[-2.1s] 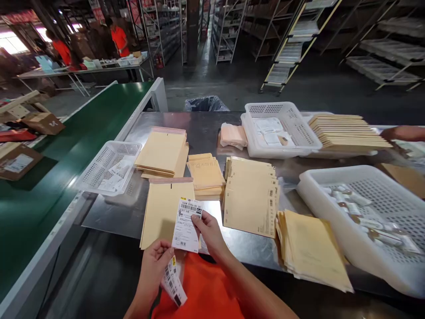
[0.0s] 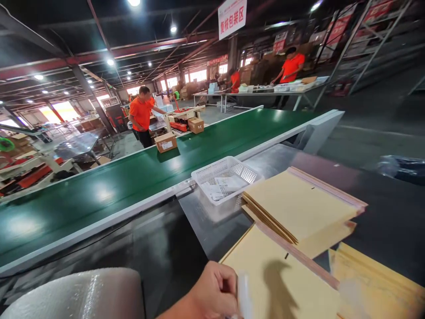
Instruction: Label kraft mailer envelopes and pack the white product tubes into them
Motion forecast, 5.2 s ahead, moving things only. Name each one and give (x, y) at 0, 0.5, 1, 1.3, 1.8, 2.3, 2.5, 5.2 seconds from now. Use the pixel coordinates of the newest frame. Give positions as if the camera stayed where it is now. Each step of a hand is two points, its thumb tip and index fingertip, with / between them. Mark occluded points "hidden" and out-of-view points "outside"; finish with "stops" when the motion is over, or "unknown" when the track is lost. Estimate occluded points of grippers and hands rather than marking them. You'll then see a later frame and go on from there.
strip of shipping labels: (244, 297) outside (263, 317) outside (204, 281) (201, 299) (201, 295) hidden
white shipping label: hidden (314, 292) (282, 276) (288, 308) (296, 310) (256, 288) (256, 286) outside
left hand: (241, 311)/(229, 301) outside (275, 314)/(264, 304) outside/(253, 318) (212, 267)/(204, 263) (215, 286)/(216, 289) (213, 283)/(216, 287) unknown

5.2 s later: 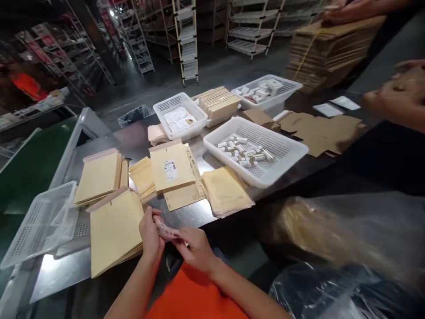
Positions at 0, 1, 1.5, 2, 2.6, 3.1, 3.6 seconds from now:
strip of shipping labels: (166, 231) (101, 291) (84, 288) (97, 280) (110, 272) (61, 283) (106, 255)
kraft mailer envelope: (116, 230) (116, 230) (116, 230) (116, 230) (116, 230) (123, 178) (171, 167)
white shipping label: hidden hidden (112, 232) (121, 228) (116, 229) (144, 199) (170, 171)
right hand: (174, 245)/(171, 238) (104, 256)/(115, 267) (112, 242)/(110, 240) (116, 238)/(115, 228) (114, 257)/(109, 236) (134, 196)/(127, 190) (145, 206)/(142, 197)

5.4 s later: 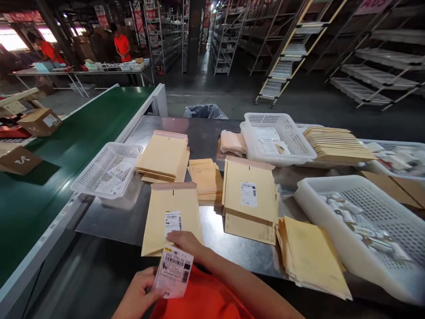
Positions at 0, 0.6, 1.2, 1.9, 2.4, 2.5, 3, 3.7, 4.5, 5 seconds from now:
strip of shipping labels: (173, 273) (179, 240) (175, 254) (164, 246) (173, 258) (176, 252) (190, 243) (177, 255) (161, 241) (177, 249)
kraft mailer envelope: (173, 218) (255, 189) (251, 197) (251, 197) (251, 197) (251, 197) hidden hidden hidden hidden
kraft mailer envelope: hidden (173, 216) (173, 216) (173, 216) (180, 207) (202, 186) (251, 242) stops
kraft mailer envelope: hidden hidden hidden hidden hidden (173, 216) (173, 216) (173, 216) (173, 216) (201, 191)
white shipping label: (173, 224) (253, 194) (251, 203) (251, 203) (251, 203) (251, 203) hidden hidden hidden hidden
white shipping label: hidden hidden hidden hidden (179, 208) (187, 213) (249, 249) stops
white shipping label: hidden hidden hidden hidden hidden hidden hidden (172, 234) (173, 227) (207, 202)
left hand: (167, 282)/(169, 284) (179, 256)/(183, 255) (173, 241)/(174, 246) (162, 256)/(167, 248) (165, 269)/(169, 264) (168, 267)/(173, 258) (186, 256)/(190, 254) (170, 247)/(172, 254) (159, 256)/(164, 250) (169, 262)/(169, 255)
right hand: (171, 244)/(166, 236) (239, 212)/(235, 206) (178, 242)/(175, 246) (169, 227)/(164, 212) (184, 231)/(177, 222) (219, 210)/(212, 199) (231, 219)/(229, 211) (174, 216)/(173, 219) (172, 229)/(171, 212) (218, 234)/(209, 223)

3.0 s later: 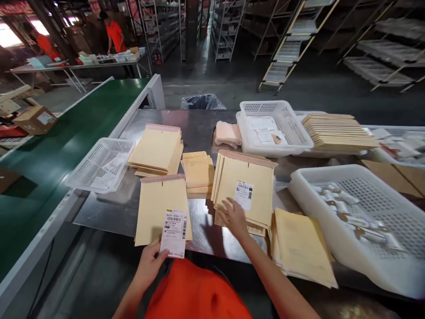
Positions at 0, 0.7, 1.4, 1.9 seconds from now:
strip of shipping labels: (174, 234) (163, 246) (151, 233) (162, 240)
kraft mailer envelope: (163, 209) (163, 209) (163, 209) (185, 184)
white shipping label: hidden (159, 226) (162, 220) (191, 195)
left hand: (169, 247)/(174, 244) (156, 239)/(159, 245) (148, 247)/(154, 241) (153, 252)/(155, 245)
right hand: (218, 210)/(217, 203) (161, 209)/(161, 212) (161, 221)/(161, 205) (200, 226)/(192, 215)

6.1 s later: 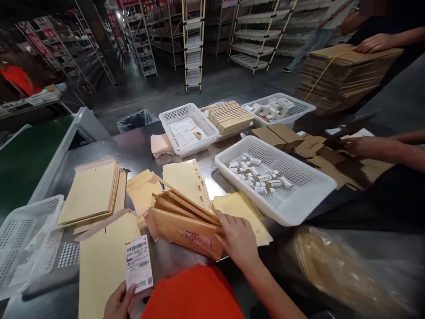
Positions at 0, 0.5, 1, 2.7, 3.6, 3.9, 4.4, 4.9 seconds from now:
strip of shipping labels: (139, 264) (140, 264) (126, 276) (137, 274) outside outside (89, 305) outside
stack of labeled kraft mailers: (188, 226) (177, 228) (189, 245) (259, 184) stops
kraft mailer envelope: (110, 266) (110, 266) (110, 266) (110, 266) (110, 266) (110, 266) (110, 266) (92, 269)
white shipping label: hidden hidden hidden hidden hidden (107, 273) (110, 272) (96, 270)
left hand: (135, 283)/(137, 283) (138, 281)/(140, 279) (124, 297)/(124, 295) (132, 301)/(137, 291) (90, 308)/(100, 317) outside (83, 317)/(96, 311) outside
right hand: (220, 231)/(213, 213) (206, 237)/(198, 219) (227, 265)/(222, 249) (301, 212)/(325, 215) (97, 295)/(98, 298) (107, 250)/(109, 253) (105, 276)/(104, 257) (109, 272)/(101, 264)

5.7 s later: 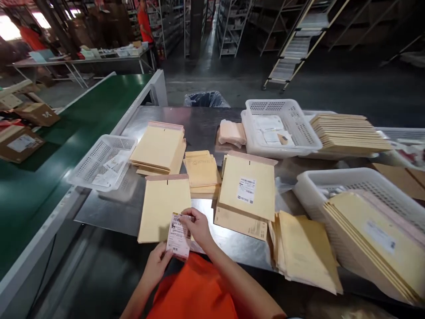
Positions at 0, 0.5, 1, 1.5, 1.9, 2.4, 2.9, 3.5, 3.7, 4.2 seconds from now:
strip of shipping labels: (179, 237) (166, 244) (150, 245) (148, 238) (162, 231) (178, 241) (166, 243) (152, 240) (151, 243) (163, 252)
kraft mailer envelope: (165, 207) (165, 207) (165, 207) (169, 206) (256, 175) (227, 226) stops
kraft mailer envelope: hidden hidden hidden hidden (166, 207) (166, 207) (166, 207) (166, 207) (166, 207) (192, 170)
white shipping label: hidden (156, 212) (161, 211) (166, 209) (256, 178) (213, 224) (213, 224) (213, 224) (213, 224) hidden
white shipping label: hidden hidden hidden hidden hidden hidden (165, 219) (165, 212) (166, 210) (197, 180)
left hand: (173, 247)/(176, 242) (161, 237)/(164, 241) (149, 236)/(154, 237) (144, 244)/(151, 242) (159, 238)/(160, 232) (176, 248)/(177, 241) (161, 232)/(162, 238) (151, 237)/(153, 235) (150, 237)/(154, 237) (159, 247)/(159, 243)
right hand: (179, 219)/(178, 216) (167, 199)/(167, 201) (161, 217)/(159, 202) (165, 227)/(161, 218) (253, 199)/(244, 193) (180, 219)/(179, 216) (168, 202)/(166, 205) (160, 210)/(161, 196) (162, 230)/(163, 208) (213, 212)/(204, 200)

